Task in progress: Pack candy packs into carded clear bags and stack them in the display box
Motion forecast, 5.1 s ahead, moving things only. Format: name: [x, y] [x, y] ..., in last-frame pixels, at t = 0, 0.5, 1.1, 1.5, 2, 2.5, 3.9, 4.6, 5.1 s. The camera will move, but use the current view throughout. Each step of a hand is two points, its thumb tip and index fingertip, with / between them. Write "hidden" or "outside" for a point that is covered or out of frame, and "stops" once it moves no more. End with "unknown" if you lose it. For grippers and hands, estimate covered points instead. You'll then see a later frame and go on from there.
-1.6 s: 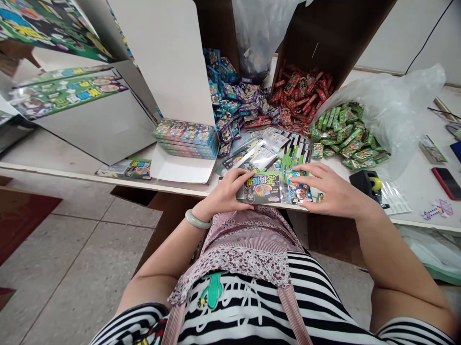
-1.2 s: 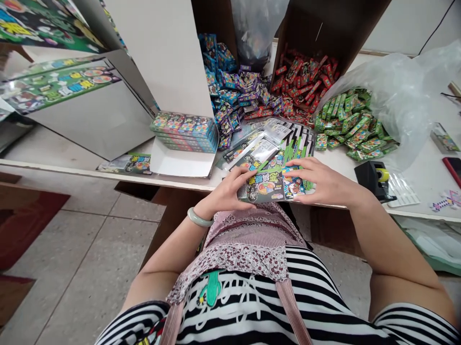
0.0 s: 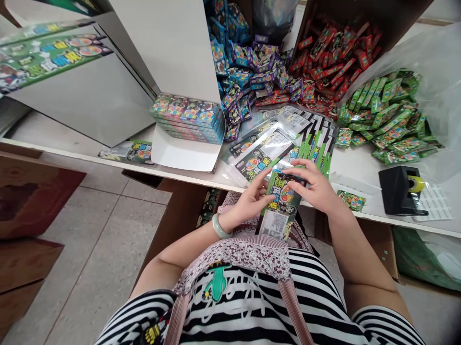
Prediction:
carded clear bag filled with candy packs: [281, 204] [275, 205] [278, 208] [278, 208] [279, 208] [278, 206] [281, 204] [280, 204] [194, 91]
left hand: [276, 196]/[272, 166] [269, 202]/[265, 167] [270, 176]/[270, 168] [277, 178]/[273, 177] [276, 184]/[276, 184] [275, 183]/[277, 180] [282, 176]/[279, 178] [281, 191]/[278, 179] [172, 114]/[169, 93]
right hand: [290, 182]/[282, 172] [293, 187]/[300, 172] [298, 181]/[300, 176] [290, 182]/[294, 181] [294, 180]/[298, 185] [296, 185]/[294, 182] [286, 171]/[290, 173] [281, 176]/[285, 175] [296, 160]/[295, 158]

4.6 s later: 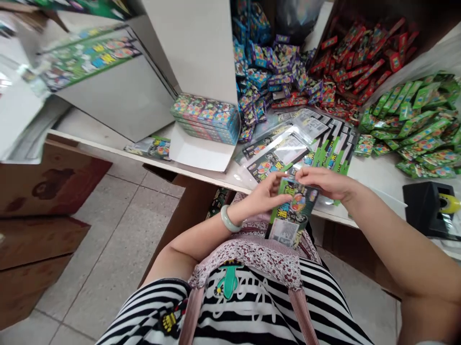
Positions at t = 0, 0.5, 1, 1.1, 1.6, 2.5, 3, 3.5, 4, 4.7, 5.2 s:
carded clear bag filled with candy packs: [292, 212] [219, 96] [206, 109] stops
empty carded clear bag: hidden [276, 160] [276, 160] [272, 159] [276, 158] [274, 131] [269, 159] [263, 192] [264, 219] [268, 231] [277, 215]
left hand: [294, 199]/[291, 186] [195, 117]/[194, 97] [221, 138]/[220, 116] [245, 156]/[244, 132] [271, 175]/[267, 149] [264, 148]/[268, 128] [257, 153]/[260, 144] [252, 175]/[251, 151] [254, 190]/[256, 172] [259, 193]/[254, 192] [276, 179]/[267, 177]
right hand: [296, 183]/[299, 183] [313, 168]/[312, 165] [302, 163]/[299, 163] [299, 152]/[298, 146] [285, 154]/[292, 137] [275, 122]/[278, 128] [282, 165]/[287, 145] [272, 200]/[274, 185] [287, 198]/[291, 181] [294, 193]/[295, 190] [292, 183]/[295, 181]

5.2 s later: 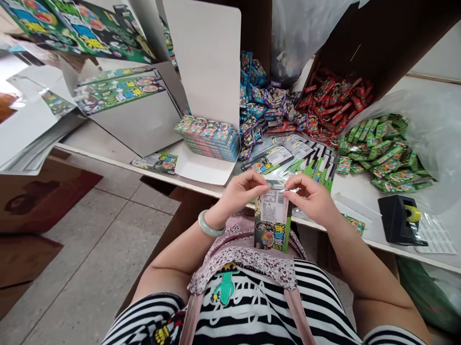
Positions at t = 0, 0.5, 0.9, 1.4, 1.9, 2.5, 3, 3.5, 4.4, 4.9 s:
empty carded clear bag: [273, 218] [270, 212] [273, 210] [265, 183] [261, 185] [276, 160] [271, 160] stops
white sticker sheet: [357, 208] [357, 208] [357, 208] [357, 208] [348, 209] [365, 200] hidden hidden [362, 192] [354, 189]
left hand: [272, 189]/[264, 188] [264, 189]/[264, 189] [274, 188]/[271, 187] [267, 158]/[267, 157] [271, 161]/[271, 156] [276, 155]/[273, 154] [250, 159]/[251, 158] [310, 181]/[310, 181] [352, 176]/[357, 170] [348, 179]/[349, 172]
right hand: [284, 193]/[287, 191] [281, 193]/[282, 193] [289, 189]/[287, 190] [360, 200]/[357, 197] [372, 217]/[377, 211] [377, 216]/[386, 209] unknown

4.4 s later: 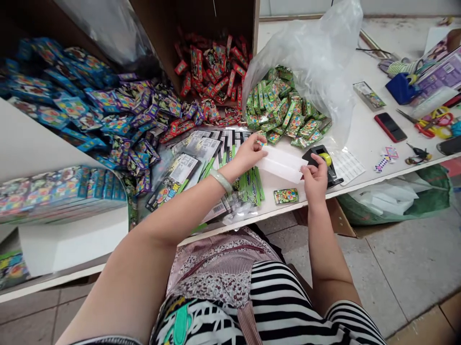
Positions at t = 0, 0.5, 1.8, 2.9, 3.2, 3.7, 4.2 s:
white sticker sheet: [282, 164] [267, 172] [248, 203] [245, 204] [247, 204] [243, 206] [243, 206]
left hand: [266, 154]/[268, 145] [251, 169]/[252, 158] [239, 174]/[231, 175] [237, 180]/[230, 177] [240, 182]/[233, 179] stops
right hand: [302, 167]/[309, 157] [284, 177]/[288, 164] [276, 178]/[278, 181] [271, 184]/[275, 181] [262, 184]/[268, 187] [262, 186]/[266, 188] [263, 188]/[266, 190]

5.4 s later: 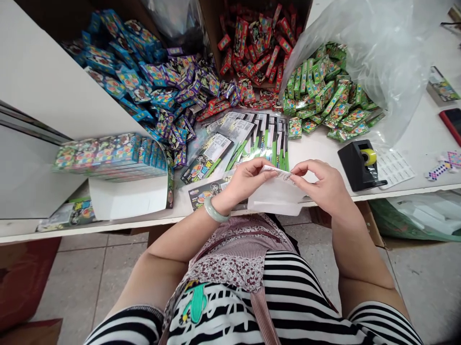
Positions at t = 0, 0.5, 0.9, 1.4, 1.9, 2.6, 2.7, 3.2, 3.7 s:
white sticker sheet: [278, 192] [281, 195] [282, 198] [283, 194] [289, 187] [299, 164] [299, 163] [317, 181] [318, 175]
green candy pack: [324, 192] [324, 192] [324, 192] [324, 192] [324, 192] [315, 186] stops
left hand: [279, 172]/[274, 173] [284, 176]/[276, 179] [283, 178]/[277, 180] [281, 173]/[271, 180] [276, 166]/[266, 167] [280, 154]/[274, 151] [281, 153]/[275, 151] [302, 166]/[304, 166] [282, 162]/[292, 151]
right hand: [292, 175]/[291, 176] [284, 174]/[282, 170] [283, 174]/[285, 177] [297, 172]/[296, 158] [313, 178]/[316, 179] [313, 193]/[311, 185] [316, 190]/[316, 184] [317, 189]/[314, 182] [323, 187]/[318, 183]

